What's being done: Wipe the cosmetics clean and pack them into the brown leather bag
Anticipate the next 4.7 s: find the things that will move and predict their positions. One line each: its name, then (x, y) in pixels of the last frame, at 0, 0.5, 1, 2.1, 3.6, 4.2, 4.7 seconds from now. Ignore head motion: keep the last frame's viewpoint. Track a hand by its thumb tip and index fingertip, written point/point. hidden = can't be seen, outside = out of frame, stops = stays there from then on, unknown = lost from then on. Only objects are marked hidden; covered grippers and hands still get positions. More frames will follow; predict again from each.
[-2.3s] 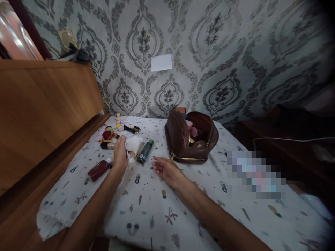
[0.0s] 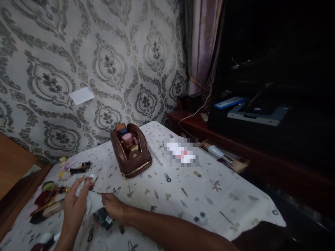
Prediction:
dark green bottle with green cap: (103, 215) (98, 213) (99, 188) (99, 202) (98, 211) (94, 212) (94, 205)
white wipe: (92, 199) (81, 197) (106, 211) (91, 195) (84, 205) (85, 209) (91, 212)
left hand: (91, 180)/(91, 180) (80, 180)/(85, 182) (91, 193)/(95, 182) (91, 192)/(93, 182) (79, 191)/(91, 183) (72, 191)/(93, 186) (85, 190)/(99, 189)
right hand: (91, 196)/(88, 208) (84, 215)/(94, 205) (94, 192)/(97, 188) (94, 190)/(99, 187) (92, 200)/(93, 204) (84, 216)/(90, 207) (88, 210)/(92, 198)

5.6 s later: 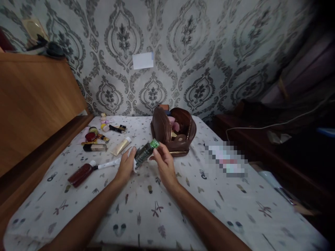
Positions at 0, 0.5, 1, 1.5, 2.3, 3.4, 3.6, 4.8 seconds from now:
dark green bottle with green cap: (146, 153) (140, 156) (138, 151) (138, 156) (135, 147) (172, 146) (181, 126) (165, 112)
white wipe: (135, 164) (126, 157) (125, 155) (128, 156) hidden hidden (167, 129) (165, 118)
left hand: (135, 146)/(137, 151) (128, 142)/(131, 146) (122, 140)/(126, 144) (130, 144)/(130, 137) unknown
right hand: (153, 150)/(153, 143) (148, 154)/(149, 148) (146, 155)/(152, 154) (141, 161)/(144, 165) (144, 159)/(144, 164) (191, 146)/(184, 137) (213, 121)/(209, 114) (170, 109)/(167, 106)

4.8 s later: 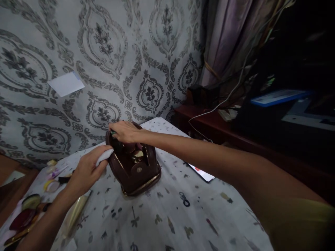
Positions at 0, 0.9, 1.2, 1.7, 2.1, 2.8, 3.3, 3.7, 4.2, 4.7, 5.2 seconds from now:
white wipe: (105, 156) (106, 160) (99, 171) (89, 206) (80, 240) outside (82, 247) (82, 240) hidden hidden hidden
left hand: (107, 159)/(114, 150) (104, 164)/(114, 149) (99, 174)/(104, 157) (93, 207)/(100, 194) (85, 226)/(88, 231) (73, 234)/(75, 246) (83, 239)/(85, 250) (84, 233)/(84, 242) (73, 223)/(66, 208) (71, 222)/(68, 211) (60, 226)/(68, 221)
right hand: (115, 135)/(110, 132) (116, 131)/(115, 132) (128, 122)/(123, 123) (122, 138)/(126, 142) (91, 237)/(104, 239) (89, 233)/(85, 241) (92, 238)/(88, 244) (87, 239)/(89, 244) (85, 242)/(81, 248) (84, 241)/(83, 247) (82, 243)/(83, 247)

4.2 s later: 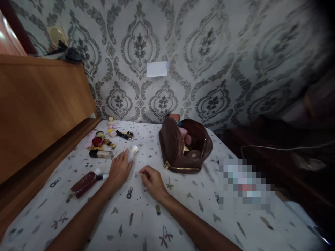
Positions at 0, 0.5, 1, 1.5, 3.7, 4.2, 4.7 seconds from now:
white wipe: hidden hidden hidden hidden hidden (85, 141) (102, 149)
pink tube with silver cap: hidden hidden hidden hidden hidden (91, 134) (105, 147)
left hand: (131, 161)/(128, 150) (129, 160)/(127, 152) (124, 157)/(126, 158) (122, 157)/(124, 155) (92, 141)/(89, 142) (89, 139)/(87, 141) unknown

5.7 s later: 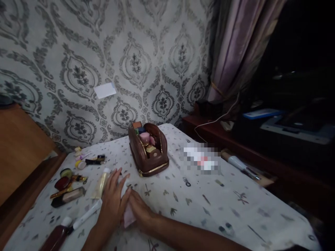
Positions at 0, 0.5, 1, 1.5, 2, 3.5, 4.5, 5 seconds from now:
white wipe: (126, 187) (102, 198) (97, 190) (91, 190) (97, 188) (97, 192) (117, 204) (124, 204)
pink tube with silver cap: (128, 211) (116, 196) (113, 199) (112, 197) (117, 190) (114, 185) (118, 176) (125, 170)
left hand: (125, 186)/(126, 174) (110, 174)/(112, 176) (98, 175)/(101, 178) (91, 175)/(95, 176) (96, 175)/(100, 179) (84, 176)/(97, 177) (115, 181)/(116, 179) (118, 177)/(118, 178)
right hand: (126, 184)/(119, 189) (120, 206)/(115, 196) (112, 206)/(114, 194) (113, 197)/(118, 192) (116, 193)/(121, 181) (120, 187)/(121, 181) (122, 188)/(121, 180) (125, 179)/(122, 178)

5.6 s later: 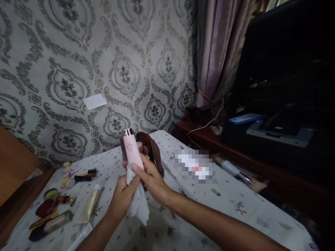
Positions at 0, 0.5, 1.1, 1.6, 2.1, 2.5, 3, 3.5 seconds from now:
white wipe: (138, 199) (126, 138) (124, 141) (122, 142) (124, 141) (124, 142) (128, 137) (127, 135)
pink tube with silver cap: (132, 151) (150, 126) (140, 130) (132, 135) (129, 135) (131, 137) hidden hidden
left hand: (143, 176)/(142, 182) (129, 139)/(131, 141) (129, 142)/(130, 143) (128, 143)/(130, 143) (130, 142)/(132, 142) (130, 142)/(132, 142) (133, 139)/(131, 142) (132, 135)/(131, 138)
right hand: (131, 164)/(128, 155) (151, 131)/(149, 129) (144, 130)/(142, 127) (134, 136)/(130, 132) (132, 139)/(130, 139) (131, 135)/(130, 137) (130, 136)/(128, 137) unknown

